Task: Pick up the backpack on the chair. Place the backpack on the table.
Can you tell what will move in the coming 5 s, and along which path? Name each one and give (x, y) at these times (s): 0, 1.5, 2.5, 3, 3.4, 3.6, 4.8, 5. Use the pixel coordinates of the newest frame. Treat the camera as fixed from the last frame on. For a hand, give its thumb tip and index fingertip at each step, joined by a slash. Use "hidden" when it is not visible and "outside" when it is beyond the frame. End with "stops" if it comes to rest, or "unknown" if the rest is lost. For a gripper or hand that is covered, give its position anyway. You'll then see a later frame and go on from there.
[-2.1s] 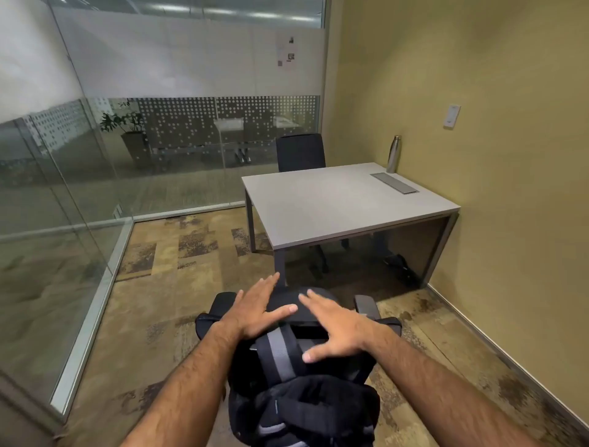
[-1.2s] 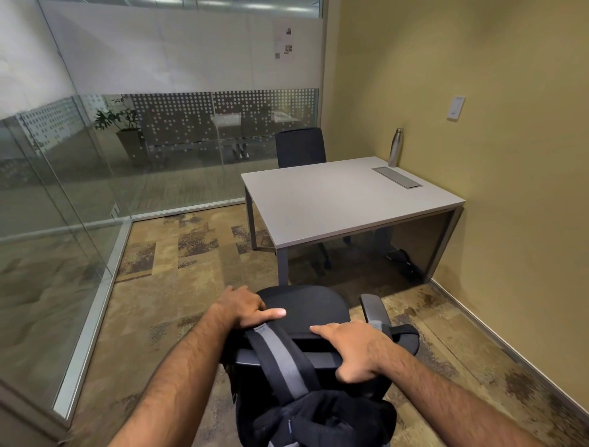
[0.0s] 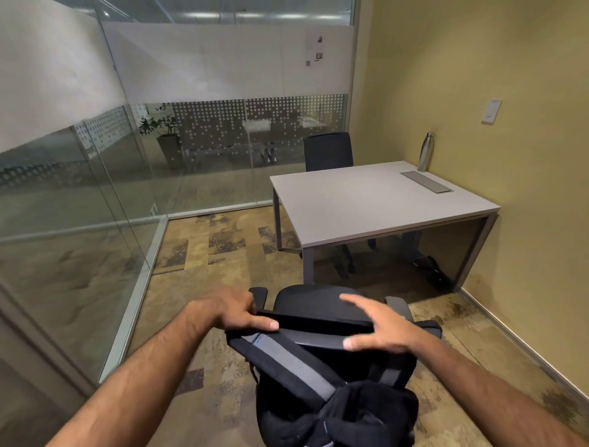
black backpack with gray-striped straps: (345, 417) (457, 445) outside outside outside outside outside outside
left hand: (281, 329)/(240, 324) (432, 445)/(396, 404) outside outside outside outside outside outside
right hand: (345, 334)/(351, 294) (458, 335)/(468, 351) outside outside outside outside outside outside

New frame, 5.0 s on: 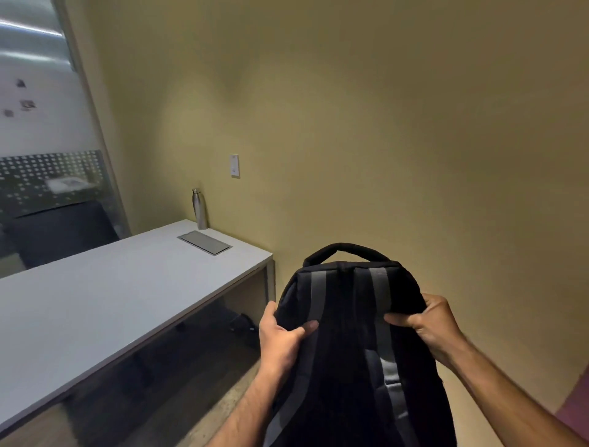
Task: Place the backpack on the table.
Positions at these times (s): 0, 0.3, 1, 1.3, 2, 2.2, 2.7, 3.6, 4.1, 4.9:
black backpack with gray-striped straps: (352, 378) (309, 318) (249, 244) (239, 229) (219, 214) (217, 214) (224, 217) stops
left hand: (314, 323)/(292, 307) (281, 276)/(261, 266) (225, 206)/(213, 198) (219, 196)/(208, 190) (205, 182)/(195, 179) (204, 184)/(196, 180) (212, 187)/(206, 184) (213, 184)/(202, 177) (211, 194)/(193, 185) (190, 241)/(160, 226)
right hand: (381, 319)/(387, 302) (334, 267)/(338, 254) (263, 203)/(264, 195) (252, 194)/(254, 186) (229, 186)/(231, 181) (227, 188)/(229, 182) (230, 192)/(231, 185) (223, 185)/(237, 171) (218, 193)/(225, 175) (200, 237)/(201, 212)

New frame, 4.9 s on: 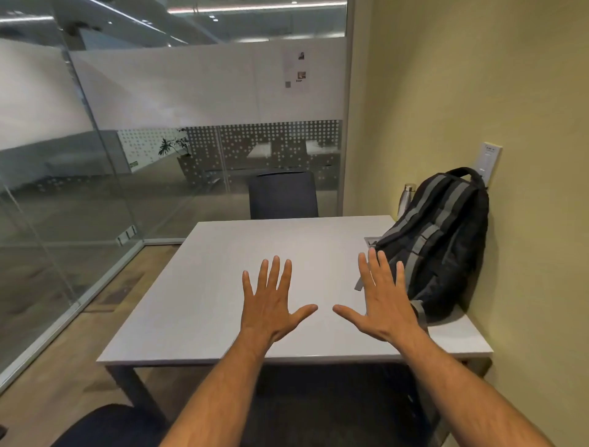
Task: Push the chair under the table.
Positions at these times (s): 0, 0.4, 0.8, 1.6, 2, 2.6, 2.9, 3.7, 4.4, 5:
black office chair with armrests: (110, 431) (110, 431) (110, 431) (110, 431) (110, 431) outside outside outside outside outside
left hand: (313, 304)/(287, 259) (206, 394)/(174, 328) outside unknown
right hand: (335, 303)/(361, 254) (234, 390)/(269, 313) outside/(111, 425) unknown

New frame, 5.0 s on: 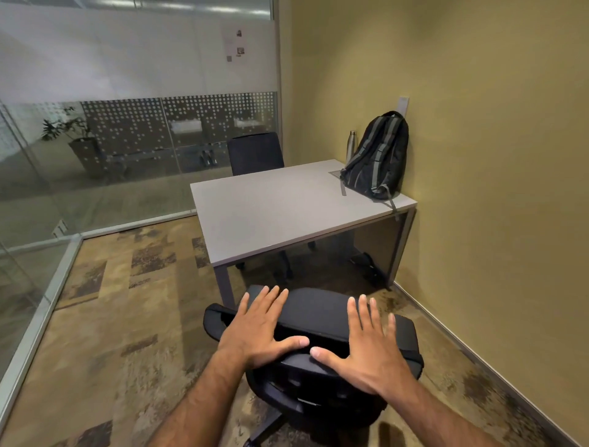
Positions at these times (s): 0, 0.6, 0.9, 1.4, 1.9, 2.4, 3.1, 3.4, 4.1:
black office chair with armrests: (315, 359) (345, 323) (354, 314) (361, 305) (362, 303) (352, 292) (339, 270) (333, 263) (329, 256)
left hand: (306, 336)/(285, 286) (402, 281)/(352, 255) (429, 261)/(373, 243) (448, 247)/(394, 232) (444, 246)/(392, 225) (416, 232)/(372, 215) (382, 202)/(347, 193) (371, 194)/(339, 185) (359, 186)/(330, 178)
right hand: (313, 345)/(355, 295) (408, 285)/(410, 246) (429, 267)/(419, 230) (440, 249)/(431, 213) (444, 249)/(431, 212) (423, 236)/(412, 202) (384, 207)/(379, 182) (374, 198)/(370, 175) (362, 189)/(358, 168)

